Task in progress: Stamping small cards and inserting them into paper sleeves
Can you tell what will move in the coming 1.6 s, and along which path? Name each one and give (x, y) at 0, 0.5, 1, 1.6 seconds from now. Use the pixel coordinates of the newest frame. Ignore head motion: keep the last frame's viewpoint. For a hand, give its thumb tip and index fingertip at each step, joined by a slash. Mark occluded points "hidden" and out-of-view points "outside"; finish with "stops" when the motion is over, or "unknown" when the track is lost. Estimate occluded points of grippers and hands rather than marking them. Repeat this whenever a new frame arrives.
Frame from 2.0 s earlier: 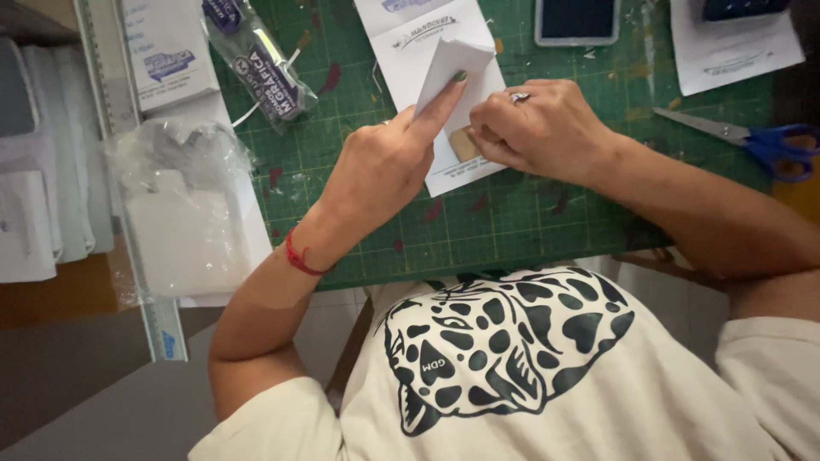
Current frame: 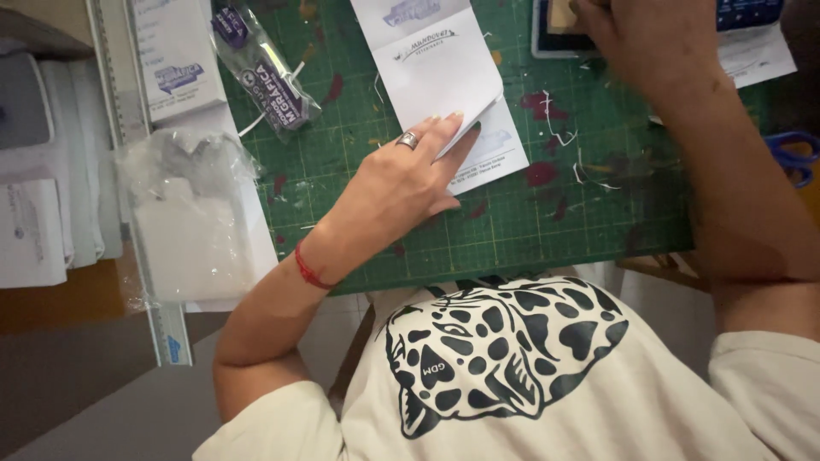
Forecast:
wooden rubber stamp: hidden (578, 22) (559, 36) (481, 147)
left hand: (448, 203)/(469, 132) (428, 149)/(474, 121) (409, 137)/(457, 96) (423, 138)/(454, 92)

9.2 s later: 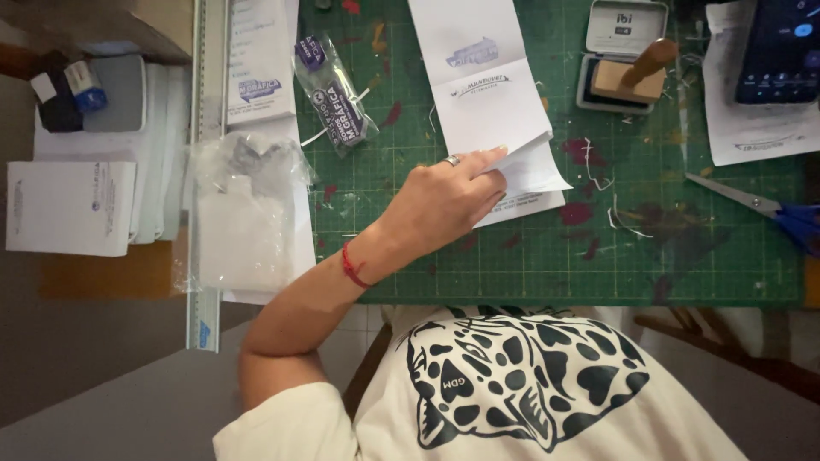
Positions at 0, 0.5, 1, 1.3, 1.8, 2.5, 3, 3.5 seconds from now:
left hand: (499, 189)/(496, 184) (500, 188)/(496, 185) (505, 189)/(501, 181) (496, 182)/(504, 172) (504, 198)/(508, 178) (505, 205)/(511, 170) (500, 200)/(510, 160) (503, 197)/(516, 157)

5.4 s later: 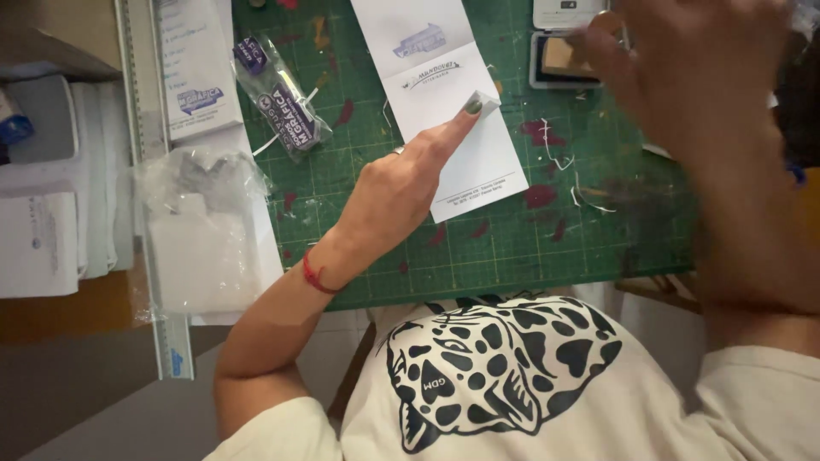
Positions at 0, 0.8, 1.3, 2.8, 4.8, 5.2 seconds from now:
wooden rubber stamp: (574, 55) (573, 56) (564, 50) (477, 171) hidden (577, 49)
left hand: (423, 159)/(465, 119) (421, 159)/(465, 118) (421, 158)/(465, 116) (422, 161)/(455, 112) (458, 209)/(479, 150) (455, 204)/(475, 146)
right hand: (580, 34)/(598, 18) (574, 30)/(592, 28) (572, 39)/(587, 22) (474, 151)/(511, 173) unknown

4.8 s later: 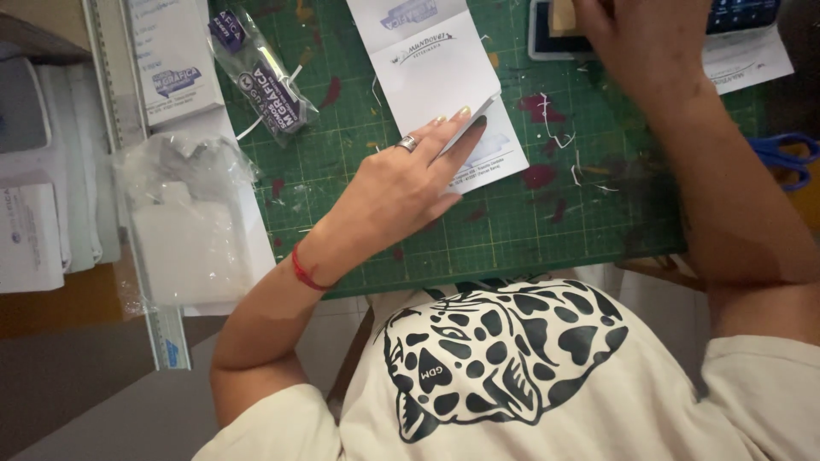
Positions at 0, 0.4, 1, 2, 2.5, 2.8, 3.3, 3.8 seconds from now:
left hand: (454, 192)/(475, 130) (451, 188)/(471, 125) (453, 187)/(471, 119) (453, 190)/(471, 119) (441, 168)/(471, 118) (409, 160)/(485, 121) (411, 158)/(468, 109) (421, 156)/(462, 109)

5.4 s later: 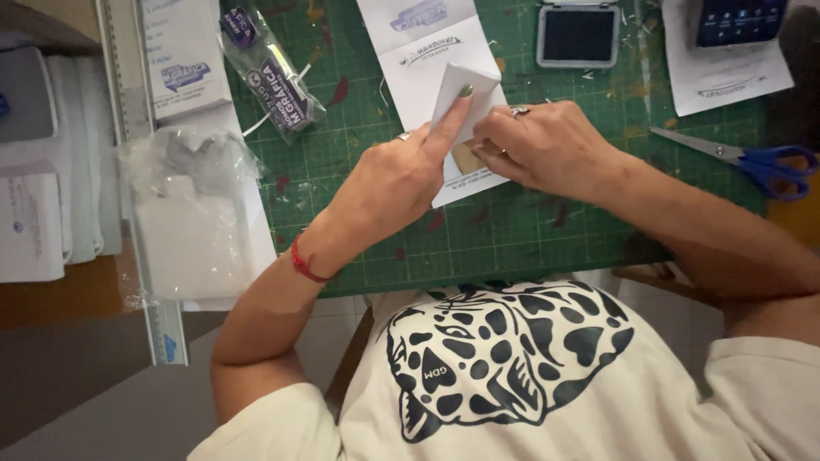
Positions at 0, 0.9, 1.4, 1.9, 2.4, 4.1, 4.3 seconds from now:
wooden rubber stamp: (478, 154) (589, 27) (591, 28) stops
left hand: (434, 159)/(463, 102) (459, 206)/(481, 121) (458, 190)/(474, 114) (453, 186)/(470, 111) (451, 186)/(469, 109) (435, 152)/(467, 108) (425, 145)/(469, 102)
right hand: (481, 145)/(493, 136) (599, 10)/(627, 35) unknown

